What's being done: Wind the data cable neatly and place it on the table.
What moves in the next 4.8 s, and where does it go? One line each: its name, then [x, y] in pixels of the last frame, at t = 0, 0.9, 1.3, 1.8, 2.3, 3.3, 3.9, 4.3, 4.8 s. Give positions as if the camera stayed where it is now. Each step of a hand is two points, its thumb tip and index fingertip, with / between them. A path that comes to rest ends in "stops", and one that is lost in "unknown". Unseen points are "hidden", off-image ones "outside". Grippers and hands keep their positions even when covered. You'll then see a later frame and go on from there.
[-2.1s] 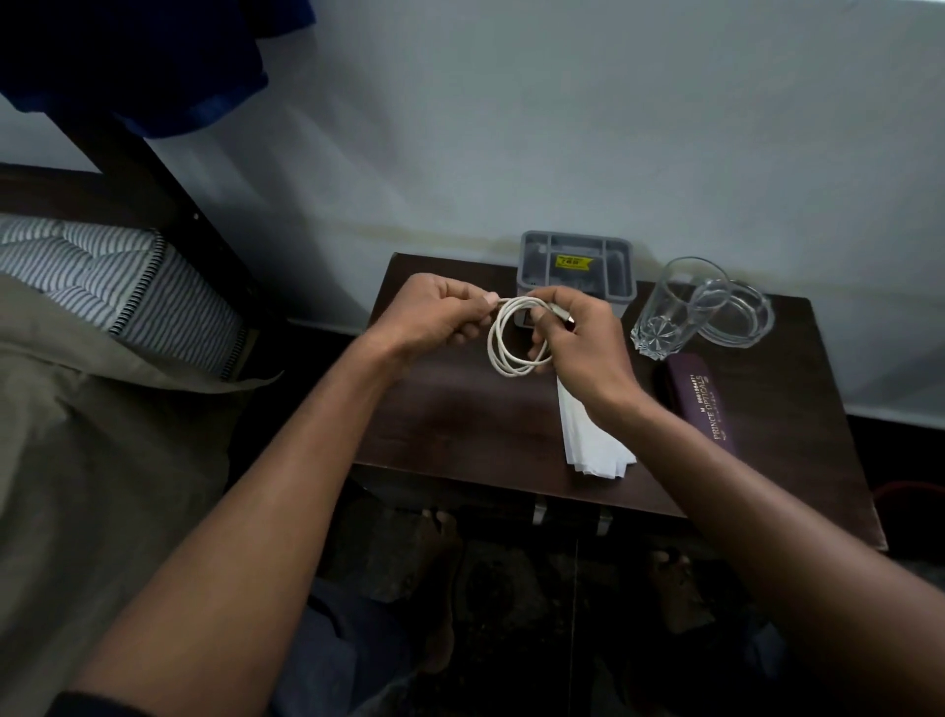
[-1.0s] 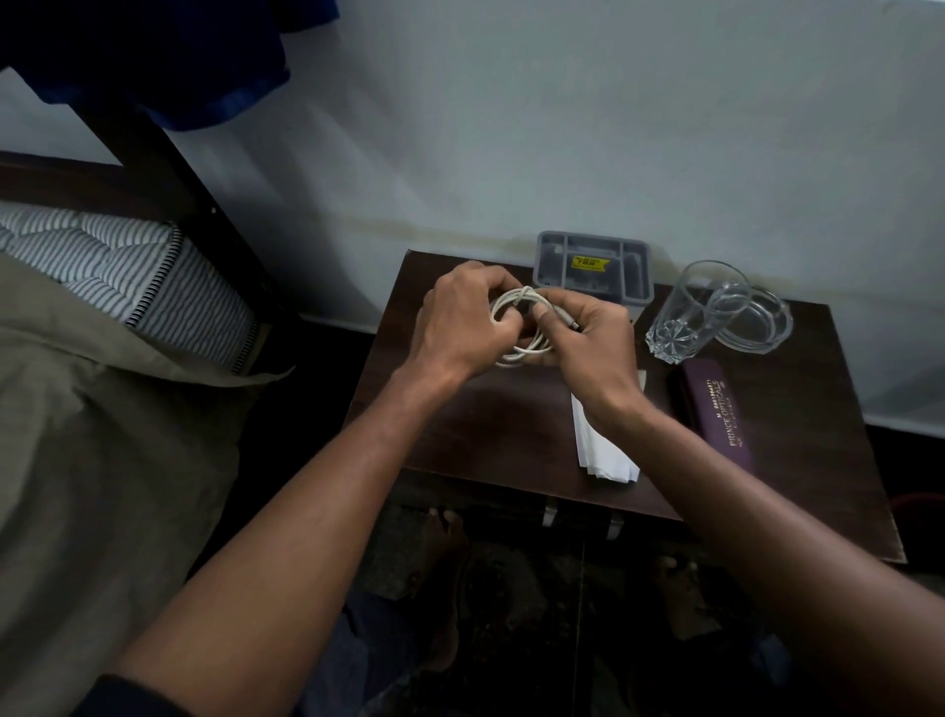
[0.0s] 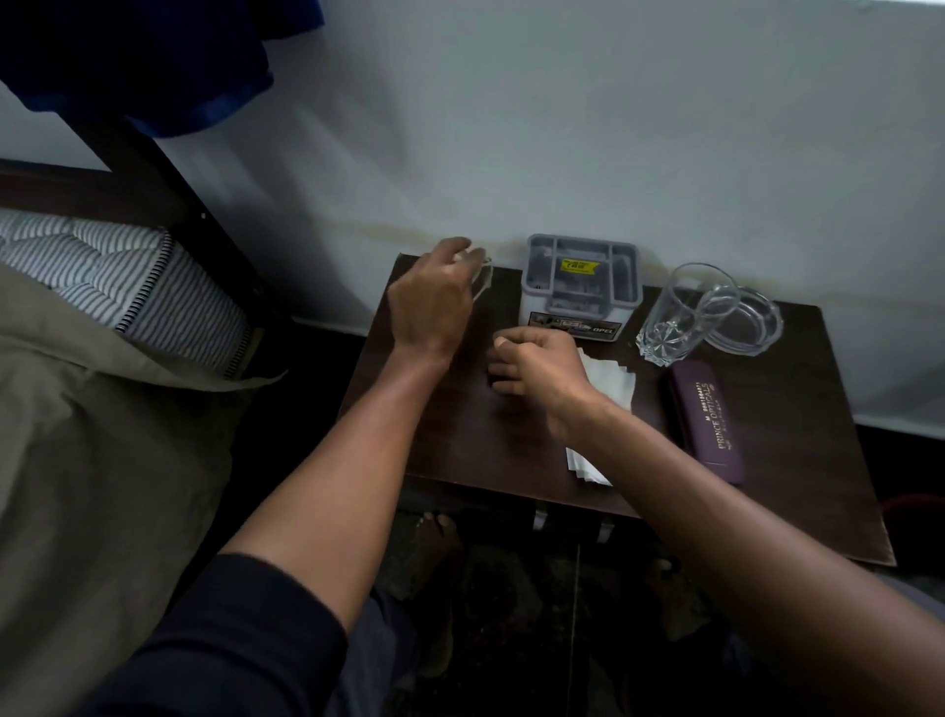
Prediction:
white data cable: [475, 275] [494, 290] [492, 281] [480, 294] [491, 326] [492, 364] [546, 342] [539, 347] [456, 431]
left hand: [472, 259]/[477, 253] [508, 326]/[513, 292] [503, 324]/[500, 287] [496, 331]/[489, 284] [497, 294]/[500, 327] [420, 245]/[453, 223] [479, 321]/[501, 373] [495, 308]/[461, 365] [412, 257]/[398, 292]
right hand: [497, 342]/[491, 342] [519, 349]/[510, 349] [523, 350]/[511, 348] [535, 348]/[525, 346] [509, 339]/[518, 270] [540, 359]/[522, 357] [578, 315]/[571, 313] [552, 319]/[532, 307] [507, 462]/[458, 440]

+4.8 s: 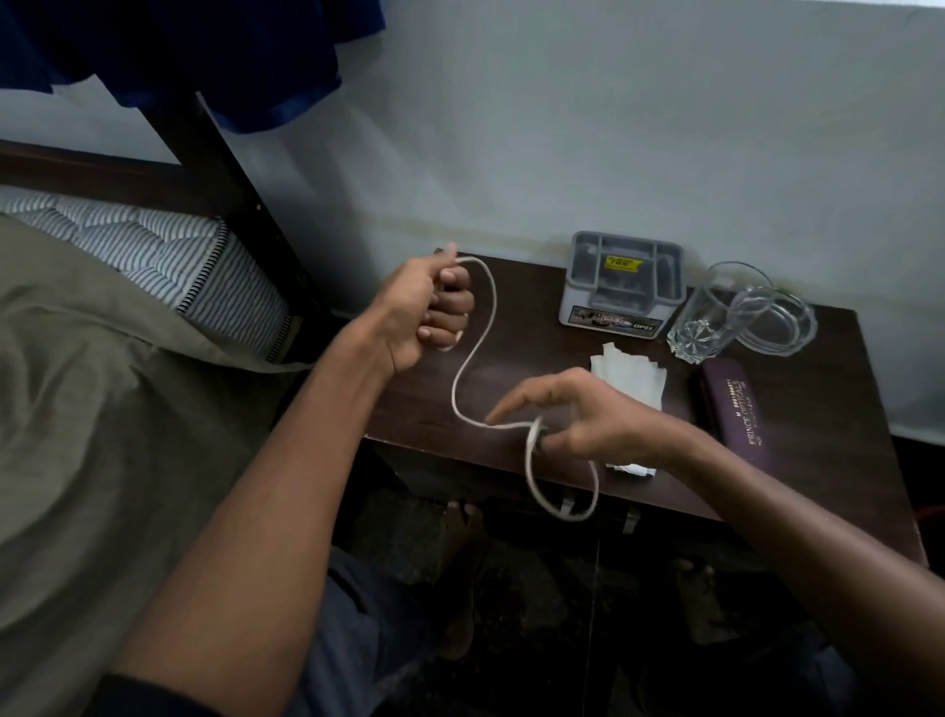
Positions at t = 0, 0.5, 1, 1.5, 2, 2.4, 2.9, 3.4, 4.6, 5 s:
white data cable: [495, 414] [521, 358] [581, 360] [497, 271] [574, 341] [541, 331] [548, 323] [517, 303] [566, 302] [552, 305]
left hand: [457, 248]/[445, 280] [547, 261]/[561, 290] [568, 295]/[557, 385] [539, 261]/[552, 295] [590, 295]/[538, 316] [548, 292]/[518, 302] [540, 269]/[536, 310] [488, 258]/[509, 286] [533, 271]/[552, 289] [528, 277]/[553, 295]
right hand: [542, 446]/[496, 423] [523, 356]/[512, 371] [560, 372]/[563, 372] [519, 420]/[537, 450] [558, 341]/[558, 359] [580, 313]/[578, 353] [574, 321]/[560, 349] [560, 344]/[549, 368] [575, 325]/[595, 304] [551, 338]/[574, 296]

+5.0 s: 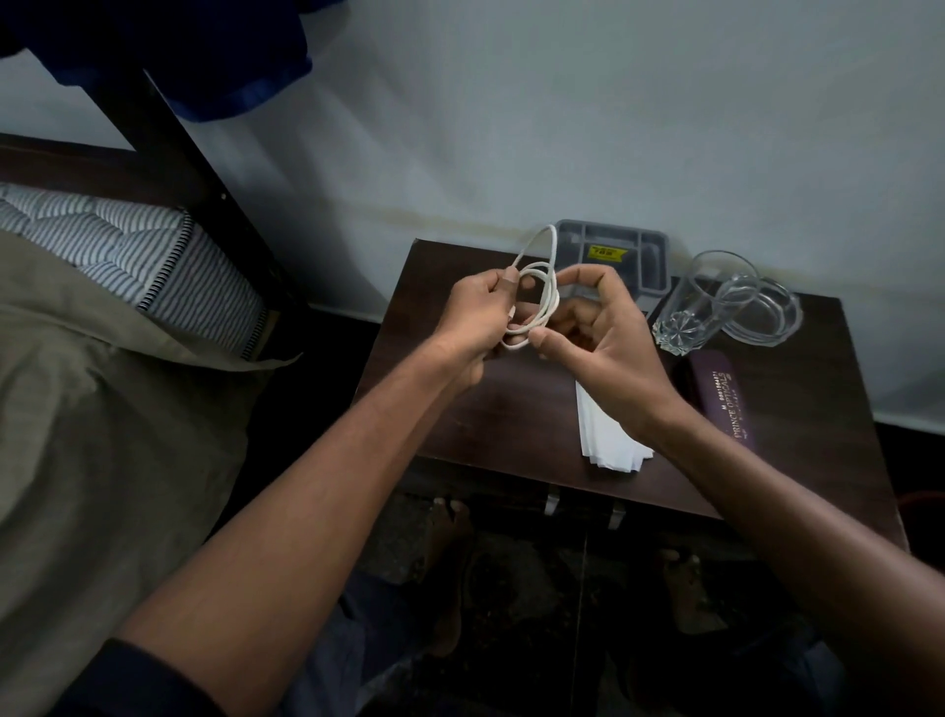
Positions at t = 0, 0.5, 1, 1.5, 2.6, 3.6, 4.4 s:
white data cable: [533, 297] [466, 278] [552, 291] [577, 283] [507, 261] [488, 294] [503, 275]
left hand: [508, 269]/[534, 287] [442, 228]/[447, 253] [524, 264]/[526, 279] [545, 267]/[547, 279] [479, 254]/[488, 266] [474, 279]/[477, 289] [515, 313]/[504, 294]
right hand: [531, 332]/[555, 288] [513, 384]/[517, 359] [576, 297]/[595, 285] [585, 309]/[592, 285] [543, 354]/[546, 357] [537, 350]/[531, 350] [578, 351]/[566, 334]

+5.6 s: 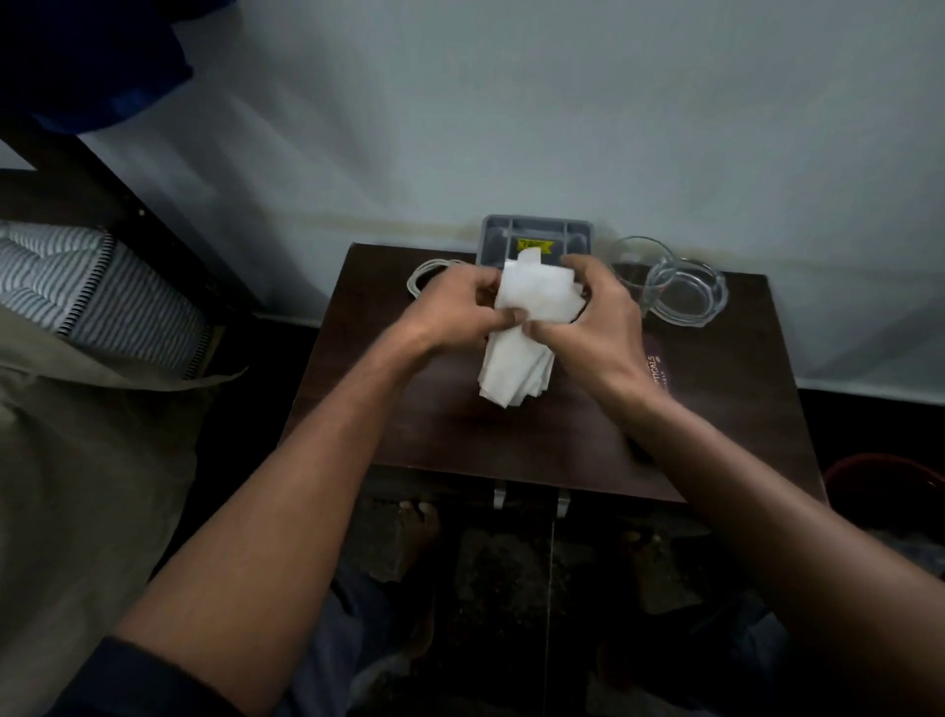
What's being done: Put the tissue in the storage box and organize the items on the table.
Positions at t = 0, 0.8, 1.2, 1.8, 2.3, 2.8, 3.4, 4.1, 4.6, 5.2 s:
stack of white tissues: [527, 325] [493, 174] [482, 185] [495, 190] [501, 200] [487, 207] [486, 217] [486, 228] stops
clear drinking glass: [638, 276] [638, 276] [638, 276] [638, 276] [638, 276] [638, 276] [638, 276] [627, 285] [711, 232] [747, 259]
left hand: [518, 318]/[515, 301] [489, 189]/[471, 204] [485, 196]/[479, 213] [487, 245]/[483, 211] [479, 263]/[483, 220] [483, 255]/[483, 217] [480, 224]/[505, 194] [602, 318]/[592, 237] [616, 286]/[619, 254] [688, 325]/[682, 306]
right hand: [532, 325]/[561, 263] [512, 232]/[498, 199] [511, 241]/[491, 221] [526, 241]/[501, 213] [522, 245]/[524, 204] [515, 260]/[506, 212] [527, 253]/[524, 204] [623, 316]/[657, 241] [689, 236]/[739, 207] [719, 266]/[768, 238]

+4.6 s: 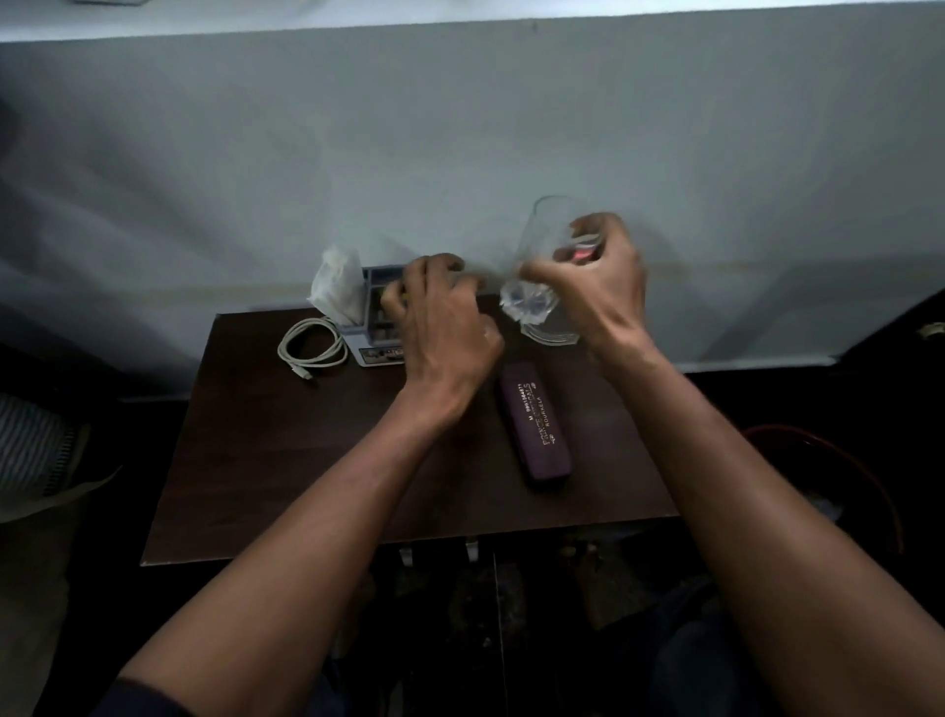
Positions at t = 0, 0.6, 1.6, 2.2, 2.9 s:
clear drinking glass: [548, 260] [590, 278] [562, 295] stops
purple glasses case: [534, 421] [534, 421] [534, 421] [487, 369] [476, 325]
left hand: [473, 324]/[472, 291] [554, 346]/[550, 327] [516, 334]/[518, 321] [469, 331]/[474, 322] [436, 328]/[458, 321]
right hand: [521, 269]/[565, 235] [562, 290]/[602, 257] [551, 345]/[606, 323] [488, 409]/[505, 349] [459, 350]/[498, 318]

